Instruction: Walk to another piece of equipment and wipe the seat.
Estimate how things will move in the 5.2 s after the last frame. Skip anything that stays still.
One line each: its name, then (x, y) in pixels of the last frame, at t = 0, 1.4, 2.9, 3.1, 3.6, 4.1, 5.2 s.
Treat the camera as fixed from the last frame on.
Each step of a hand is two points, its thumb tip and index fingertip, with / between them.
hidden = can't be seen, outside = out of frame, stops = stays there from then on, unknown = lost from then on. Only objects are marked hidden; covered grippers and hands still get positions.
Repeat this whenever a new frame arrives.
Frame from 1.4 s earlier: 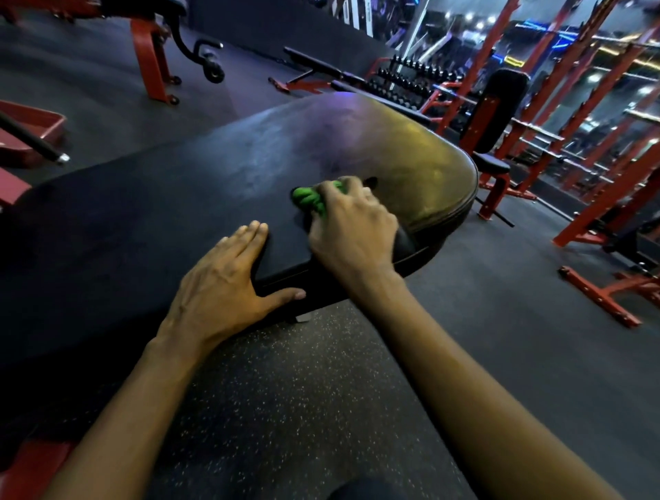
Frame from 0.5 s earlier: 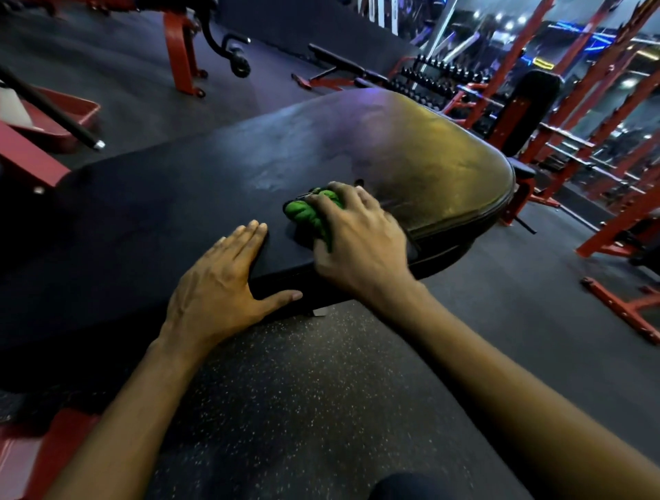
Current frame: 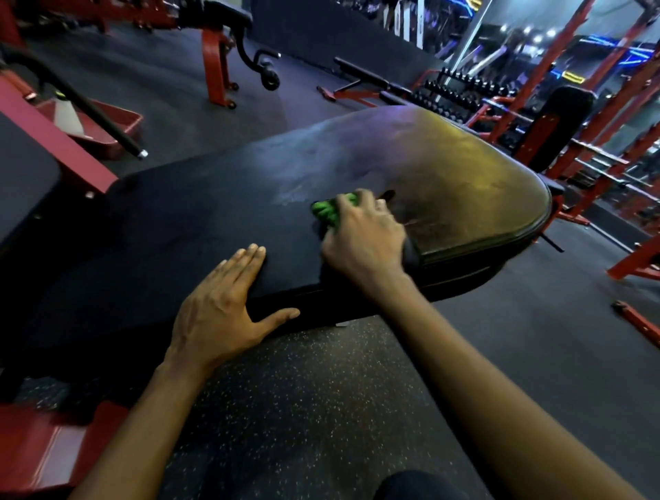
green and black cleaning cloth: (340, 212) (244, 247) (148, 286) (159, 288) (135, 287) (153, 284) (42, 336)
left hand: (294, 310)/(257, 248) (252, 317)/(220, 263) (119, 312)/(122, 282) (117, 309)/(121, 279) (71, 321)/(78, 289) (74, 321)/(80, 290) outside
right hand: (335, 230)/(340, 212) (244, 271)/(245, 242) (148, 322)/(148, 275) (181, 322)/(164, 272) (143, 324)/(137, 279) (153, 322)/(146, 279) (59, 368)/(38, 339)

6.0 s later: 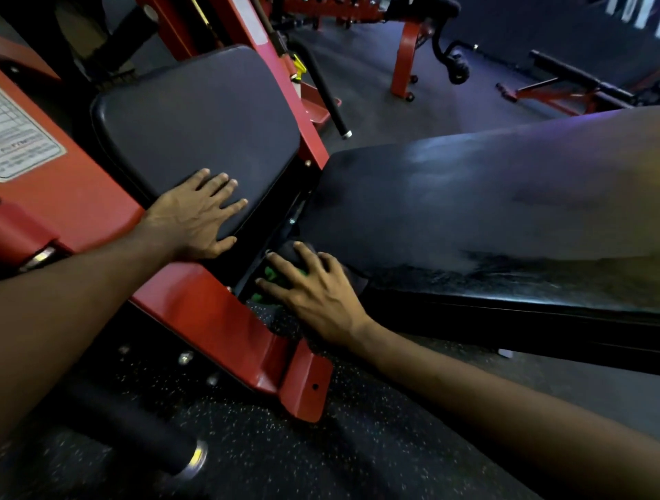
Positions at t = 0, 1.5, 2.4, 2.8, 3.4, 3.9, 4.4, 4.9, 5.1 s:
green and black cleaning cloth: (283, 273) (550, 288) (584, 283) outside outside outside (636, 251) outside outside
left hand: (241, 235)/(251, 190) (390, 313)/(381, 266) (513, 314)/(504, 268) (508, 314)/(504, 272) (570, 319)/(572, 274) (598, 321)/(578, 271) (567, 315)/(561, 279) (571, 316)/(569, 273) (573, 315)/(569, 273)
right hand: (293, 295)/(273, 277) (550, 327)/(529, 272) (574, 306)/(569, 271) (644, 313)/(653, 264) outside outside (611, 305)/(613, 248) outside (658, 294)/outside

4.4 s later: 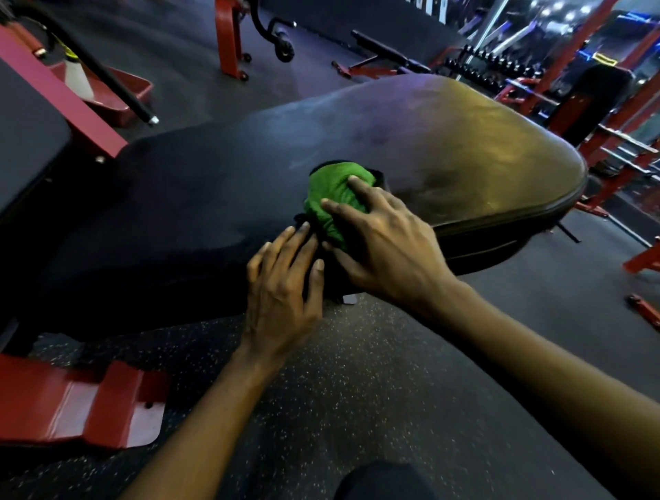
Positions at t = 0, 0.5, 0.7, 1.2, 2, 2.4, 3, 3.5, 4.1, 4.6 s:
green and black cleaning cloth: (340, 196) (415, 176) (360, 190) (432, 178) (373, 197) (272, 210) (184, 229) (181, 244) (398, 216) (493, 190)
left hand: (313, 261)/(310, 231) (316, 261)/(313, 225) (316, 260)/(313, 225) (366, 233)/(350, 205) (324, 277)/(293, 218) (266, 285)/(236, 229) (148, 289)/(132, 245) (128, 280)/(130, 245) (334, 262)/(312, 208) (360, 261)/(333, 213)
right hand: (333, 244)/(330, 197) (381, 206)/(397, 181) (363, 227)/(358, 189) (410, 214)/(423, 182) (364, 244)/(362, 207) (271, 261)/(263, 221) (187, 282)/(176, 243) (192, 292)/(182, 259) (398, 258)/(394, 229) (482, 234)/(496, 200)

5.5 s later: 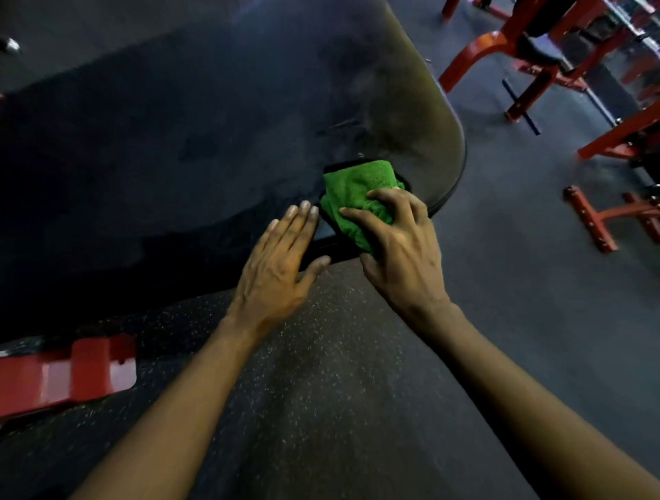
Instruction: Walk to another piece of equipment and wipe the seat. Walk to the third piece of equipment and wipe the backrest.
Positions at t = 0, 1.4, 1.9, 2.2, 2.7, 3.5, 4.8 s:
green and black cleaning cloth: (361, 199) (374, 82) (384, 98) (378, 18) (426, 132) (416, 46) outside
left hand: (323, 256)/(307, 209) (334, 177)/(314, 147) (333, 175)/(313, 145) (347, 156)/(324, 132) (354, 152)/(336, 124) (355, 152)/(335, 126) outside
right hand: (373, 238)/(359, 200) (378, 119)/(366, 82) (387, 143)/(376, 104) (375, 58)/(369, 27) (415, 173)/(418, 129) (404, 85)/(408, 49) outside

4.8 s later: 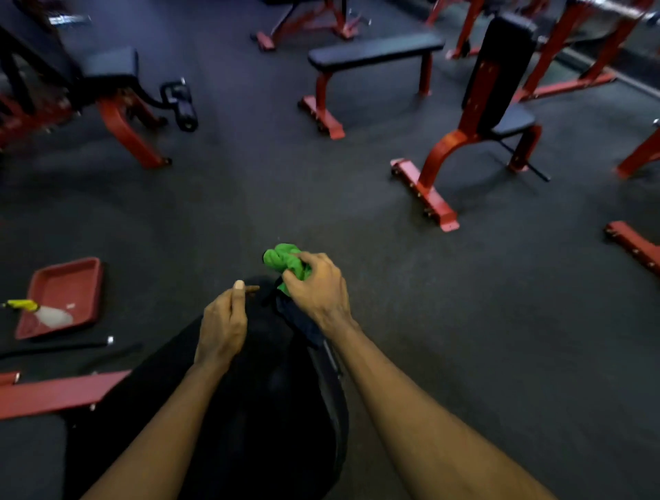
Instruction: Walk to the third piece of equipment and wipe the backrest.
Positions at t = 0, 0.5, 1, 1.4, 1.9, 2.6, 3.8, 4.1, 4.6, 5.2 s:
green and black cleaning cloth: (291, 276) (318, 62) outside outside outside outside outside outside outside outside
left hand: (238, 276)/(255, 281) outside/(188, 41) unknown
right hand: (288, 265)/(294, 248) outside outside unknown

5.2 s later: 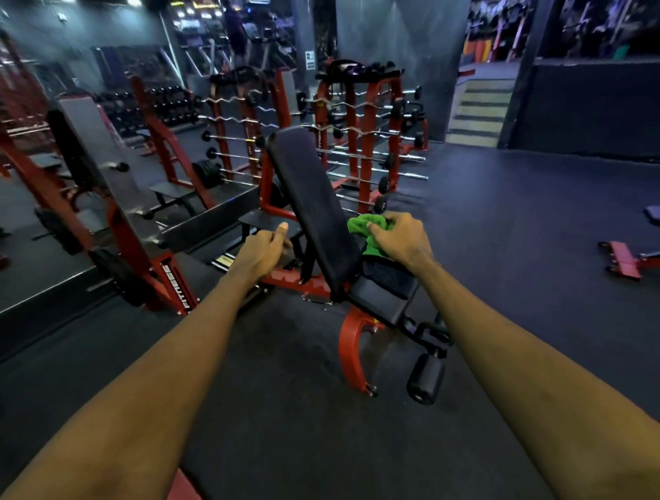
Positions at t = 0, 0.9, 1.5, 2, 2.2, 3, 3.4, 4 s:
green and black cleaning cloth: (377, 247) (323, 167) (311, 154) (295, 153) (298, 159) (300, 167) (297, 166) (289, 170)
left hand: (284, 221)/(292, 247) (271, 146)/(277, 164) (280, 148)/(278, 139) (278, 147)/(282, 136) stops
right hand: (367, 221)/(370, 223) (319, 152)/(321, 155) (308, 146)/(311, 149) (286, 159)/(295, 151) (292, 166)/(299, 155) (293, 168)/(299, 160) (291, 171)/(297, 161) (283, 178)/(286, 165)

